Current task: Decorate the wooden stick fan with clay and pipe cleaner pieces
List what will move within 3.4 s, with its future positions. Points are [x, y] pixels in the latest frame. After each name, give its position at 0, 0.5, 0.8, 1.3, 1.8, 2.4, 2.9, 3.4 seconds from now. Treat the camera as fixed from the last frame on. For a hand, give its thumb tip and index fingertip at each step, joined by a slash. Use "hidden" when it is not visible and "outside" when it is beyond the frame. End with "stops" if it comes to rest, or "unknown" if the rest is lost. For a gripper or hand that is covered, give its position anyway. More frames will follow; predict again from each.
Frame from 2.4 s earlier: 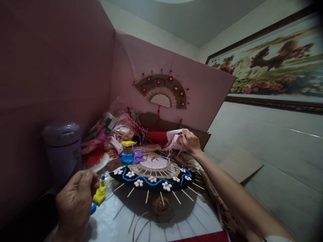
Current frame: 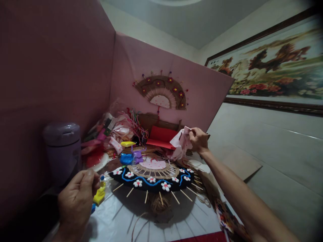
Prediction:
pale pink satin fabric: [181, 143] [172, 149] stops
pink pipe cleaner: hidden hidden hidden hidden hidden [197, 142] [153, 180] [137, 213]
left hand: [95, 171]/[98, 177] [95, 171]/[97, 178] [96, 170]/[98, 177] [96, 170]/[98, 176] [97, 171]/[98, 176] [96, 170]/[98, 175] [140, 216]/[143, 188] [124, 186]/[130, 203]
right hand: [192, 131]/[189, 132] [177, 146]/[171, 140] [184, 147]/[183, 146] [184, 158]/[185, 155] [187, 156]/[188, 154] [208, 147]/[207, 147] [179, 186]/[175, 188] [165, 240]/outside

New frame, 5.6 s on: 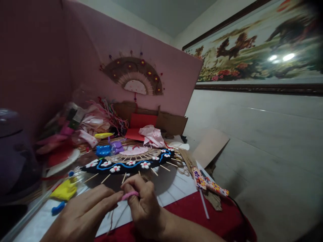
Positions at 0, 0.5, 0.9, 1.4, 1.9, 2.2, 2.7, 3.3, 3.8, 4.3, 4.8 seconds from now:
pink pipe cleaner: [130, 195] [120, 190] [121, 186] [127, 205] [119, 201] [120, 194] [119, 199] [123, 199] hidden hidden hidden
right hand: [128, 192]/[122, 192] [128, 192]/[124, 194] [129, 193]/[126, 194] [115, 216]/[117, 200] [117, 204]/[118, 211] [121, 196]/[122, 204] [119, 211]/[115, 215] [123, 199]/[126, 207] [121, 202]/[121, 207] [124, 199]/[122, 209] [121, 203]/[120, 212]

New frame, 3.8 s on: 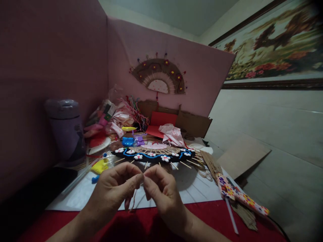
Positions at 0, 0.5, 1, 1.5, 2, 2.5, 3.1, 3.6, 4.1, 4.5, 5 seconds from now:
pink pipe cleaner: hidden hidden hidden hidden hidden hidden hidden hidden [144, 181] [147, 181] [161, 226]
left hand: [144, 175]/[141, 180] [143, 177]/[145, 177] [139, 180]/[145, 182] [144, 175]/[142, 183] [145, 178]/[139, 184] [145, 179]/[139, 186] [140, 183]/[146, 181] [141, 186]/[145, 190] [143, 183]/[142, 190] [145, 180]/[145, 183] [145, 184]/[145, 188]
right hand: [144, 180]/[144, 185] [147, 178]/[145, 187] [143, 182]/[142, 190] [146, 183]/[143, 189] [146, 183]/[141, 187] [149, 185]/[143, 189] [145, 180]/[144, 185] [146, 178]/[147, 187] [148, 187]/[144, 190] [147, 185]/[147, 190] [146, 185]/[149, 192]

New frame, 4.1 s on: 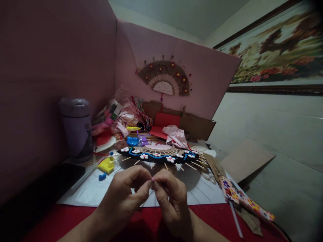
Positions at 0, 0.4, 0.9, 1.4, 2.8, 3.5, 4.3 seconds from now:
pink pipe cleaner: [152, 179] [155, 180] [170, 224] [171, 220] [159, 150] [156, 149] [152, 148]
left hand: [151, 182]/[150, 188] [154, 179]/[153, 182] [154, 182]/[154, 186] [155, 168]/[151, 170] [163, 152]/[161, 151] [158, 150]/[158, 156] [126, 130]/[123, 132]
right hand: [156, 186]/[152, 189] [155, 183]/[155, 189] [156, 183]/[157, 191] [154, 172]/[153, 178] [163, 156]/[157, 155] [161, 158]/[157, 159] [212, 145]/[207, 141]

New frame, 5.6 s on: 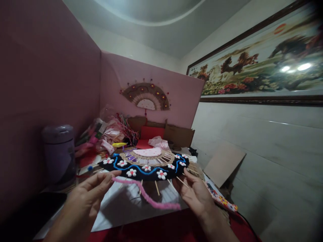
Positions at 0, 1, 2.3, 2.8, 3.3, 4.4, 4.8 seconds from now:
pink pipe cleaner: [146, 196] [143, 159] [162, 218] [161, 217] [170, 204] [153, 189] [148, 184]
wooden stick fan with black band and clay flowers: [146, 164] [147, 155] stops
ball of jute twine: [150, 188] [150, 188] [151, 176] [150, 171] stops
left hand: [117, 176]/[115, 171] [129, 158]/[127, 159] [156, 190]/[159, 197] [151, 188]/[153, 192] [151, 178]/[150, 186] [150, 183]/[152, 189] [145, 185]/[146, 194]
right hand: [181, 168]/[180, 162] [169, 160]/[169, 160] [170, 160]/[172, 161] [172, 160]/[171, 161] [162, 177]/[159, 179] [149, 181]/[152, 188] [148, 183]/[149, 192]

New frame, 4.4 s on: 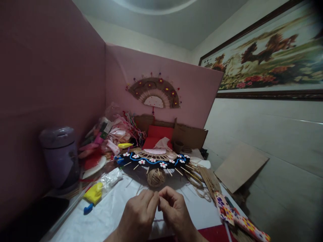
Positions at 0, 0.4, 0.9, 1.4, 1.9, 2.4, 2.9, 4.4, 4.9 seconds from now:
pink pipe cleaner: [160, 205] [154, 198] hidden hidden hidden hidden hidden [157, 193] [157, 198]
left hand: [156, 199]/[159, 206] [151, 199]/[152, 211] [154, 196]/[157, 205] [152, 196]/[152, 207] [157, 193]/[158, 200] [155, 193]/[154, 205] [153, 193]/[153, 201] [158, 192]/[158, 197] [153, 192]/[154, 203]

